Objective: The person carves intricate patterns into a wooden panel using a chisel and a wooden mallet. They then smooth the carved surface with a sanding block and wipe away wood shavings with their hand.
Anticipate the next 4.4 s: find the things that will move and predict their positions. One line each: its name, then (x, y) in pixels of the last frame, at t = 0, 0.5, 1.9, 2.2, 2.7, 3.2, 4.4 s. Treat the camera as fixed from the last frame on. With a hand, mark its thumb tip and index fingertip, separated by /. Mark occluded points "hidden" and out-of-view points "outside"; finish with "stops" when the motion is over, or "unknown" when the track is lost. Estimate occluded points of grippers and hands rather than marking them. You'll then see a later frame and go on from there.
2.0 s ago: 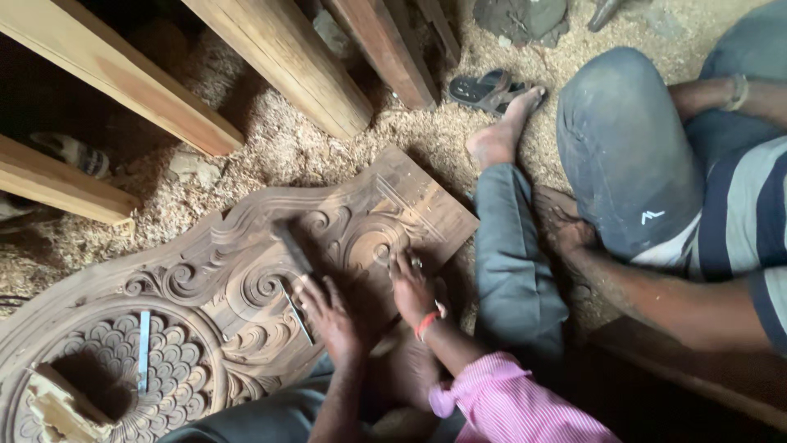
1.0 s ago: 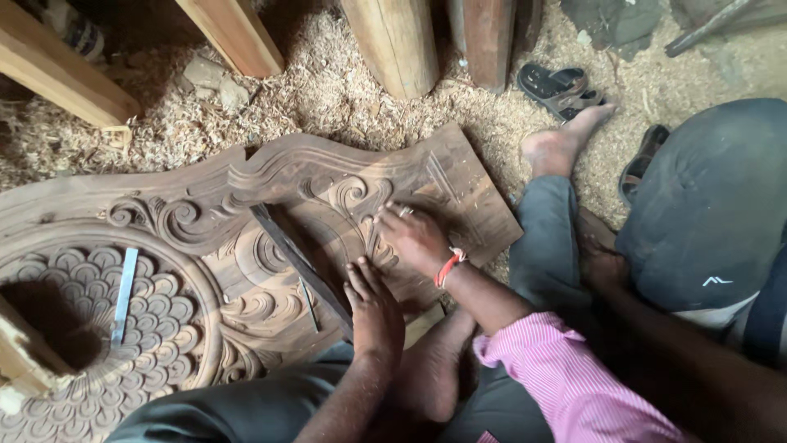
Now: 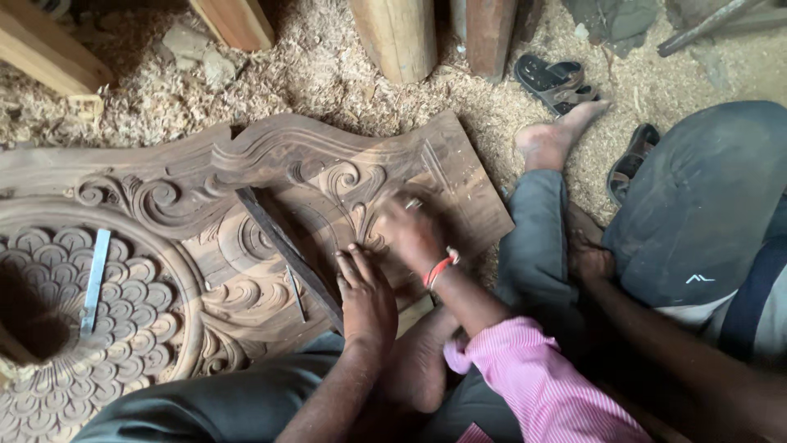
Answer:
dark wooden mallet stick: (289, 255) (289, 255) (289, 255) (289, 255) (294, 263) (258, 247) (258, 247)
thin dark metal tool: (296, 294) (296, 294) (296, 294) (296, 294) (299, 276) (301, 258) (302, 252)
small folded sandpaper pad: (384, 207) (389, 201) (388, 312) (370, 323) (390, 281) (390, 271) (358, 216)
left hand: (383, 284)/(361, 246) (398, 256)/(400, 206) (385, 324)/(374, 303) (374, 329)/(362, 304) (324, 279)/(276, 285) (332, 286)/(298, 285) (348, 251)/(352, 235)
right hand: (389, 222)/(378, 212) (396, 222)/(388, 204) (403, 316)/(386, 306) (384, 325)/(366, 314) (399, 288)/(387, 273) (400, 277)/(384, 270) (398, 283)/(386, 282)

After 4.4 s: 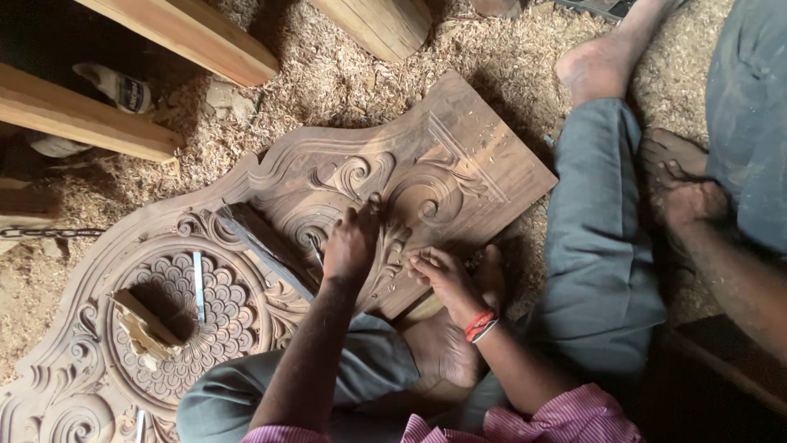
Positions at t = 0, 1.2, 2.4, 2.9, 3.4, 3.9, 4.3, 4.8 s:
small folded sandpaper pad: (373, 203) (341, 207) (350, 198) (348, 176) (366, 200) (351, 215) (375, 207) (345, 174)
left hand: (367, 237)/(372, 222) (358, 225)/(365, 206) (350, 213)/(360, 183) (346, 213)/(357, 188) (371, 226)/(370, 206) (365, 225)/(367, 202) (366, 237)/(369, 214) (358, 216)/(358, 200)

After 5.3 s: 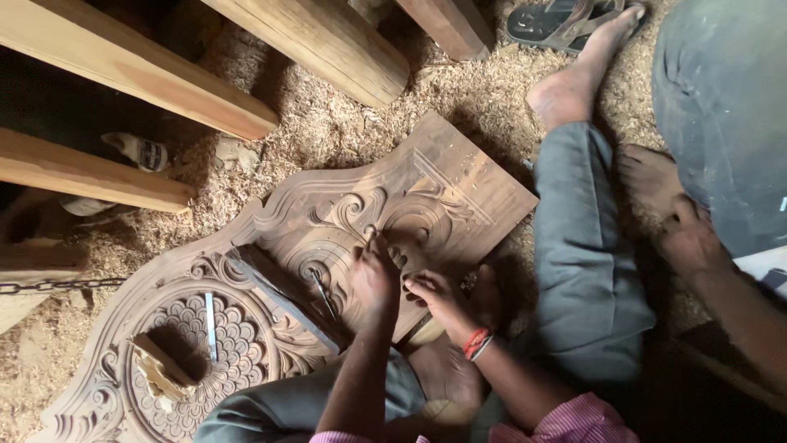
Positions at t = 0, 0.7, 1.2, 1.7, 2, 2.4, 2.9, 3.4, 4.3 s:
small folded sandpaper pad: (371, 234) (374, 231) (381, 207) (382, 185) (383, 188) (417, 197) (424, 189) (426, 243) (430, 231)
left hand: (375, 249)/(378, 243) (381, 247)/(380, 244) (380, 227)/(385, 210) (381, 209)/(379, 209) (383, 208)/(388, 200) (411, 228)/(413, 210) (421, 219)/(418, 213) (425, 265)/(442, 243) (438, 254)/(438, 241)
right hand: (409, 281)/(406, 283) (412, 282)/(406, 282) (414, 286)/(408, 287) (417, 284)/(408, 284) (416, 287)/(409, 287) (413, 288)/(405, 287) (414, 285)/(406, 282) (395, 313)/(394, 312) (391, 323)/(395, 314)

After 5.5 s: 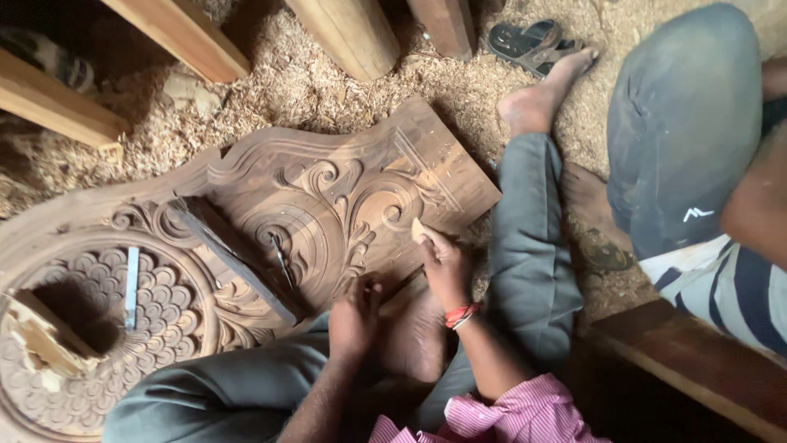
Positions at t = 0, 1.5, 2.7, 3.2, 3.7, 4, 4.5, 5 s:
small folded sandpaper pad: (421, 231) (418, 221) (410, 220) (394, 214) (425, 209) (402, 214) (395, 220) (391, 232)
left hand: (378, 286)/(373, 279) (397, 283)/(398, 277) (400, 279)/(400, 272) (403, 278)/(402, 272) (401, 279)/(402, 273) (401, 279)/(402, 273) (399, 282)/(397, 278) (306, 280)/(299, 273)
right hand: (418, 241)/(415, 230) (409, 221)/(414, 213) (403, 221)/(408, 213) (399, 219)/(399, 206) (407, 212)/(409, 203) (400, 222)/(404, 213) (395, 223)/(401, 215) (386, 230)/(394, 229)

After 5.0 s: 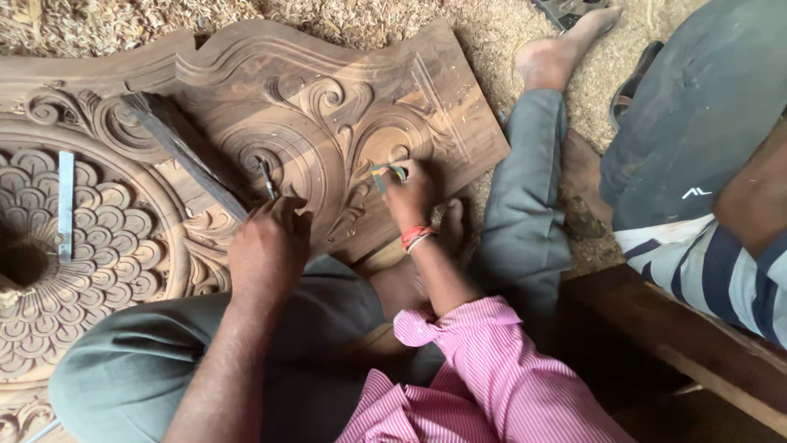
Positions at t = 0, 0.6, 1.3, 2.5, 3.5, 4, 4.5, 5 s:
small folded sandpaper pad: (385, 175) (362, 183) (382, 171) (368, 174) (381, 149) (371, 140) (368, 148) (376, 135)
left hand: (311, 213)/(299, 205) (305, 219)/(295, 226) (295, 214)/(277, 231) (315, 208)/(294, 221) (321, 212)/(304, 221) (328, 216)/(309, 220) (331, 218)/(312, 219) (346, 229)/(341, 183)
right hand: (381, 171)/(387, 172) (365, 173)/(372, 170) (375, 171)/(381, 166) (367, 160)/(375, 156) (382, 156)/(391, 149) (367, 134)/(381, 125) (365, 139)/(375, 131) (370, 136)/(381, 128)

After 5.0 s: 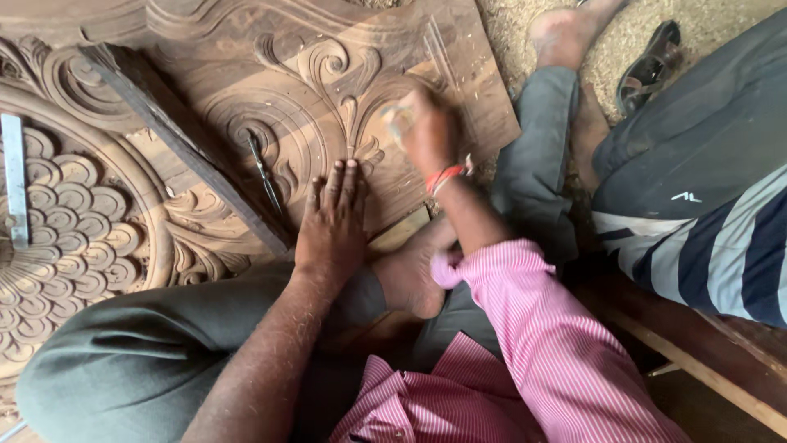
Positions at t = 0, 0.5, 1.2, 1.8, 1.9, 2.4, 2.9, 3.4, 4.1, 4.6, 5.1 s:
small folded sandpaper pad: (396, 118) (399, 113) (383, 177) (382, 184) (421, 162) (392, 174) (435, 145) (445, 156) (354, 173) (405, 110) (391, 95)
left hand: (363, 222)/(360, 172) (366, 229)/(361, 177) (361, 225)/(360, 174) (364, 226)/(361, 174) (365, 222)/(364, 172) (368, 233)/(360, 170) (366, 232)/(355, 173) (376, 232)/(356, 177) (328, 178)/(330, 189) (372, 152)/(340, 108) (373, 150)/(340, 107)
right hand: (389, 119)/(402, 111) (389, 115)/(404, 108) (394, 170)/(409, 161) (412, 171)/(418, 154) (404, 169)/(416, 156) (407, 160)/(414, 157) (426, 153)/(440, 146) (440, 145)/(447, 143) (378, 201)/(377, 195) (409, 137)/(401, 111) (399, 126)/(389, 97)

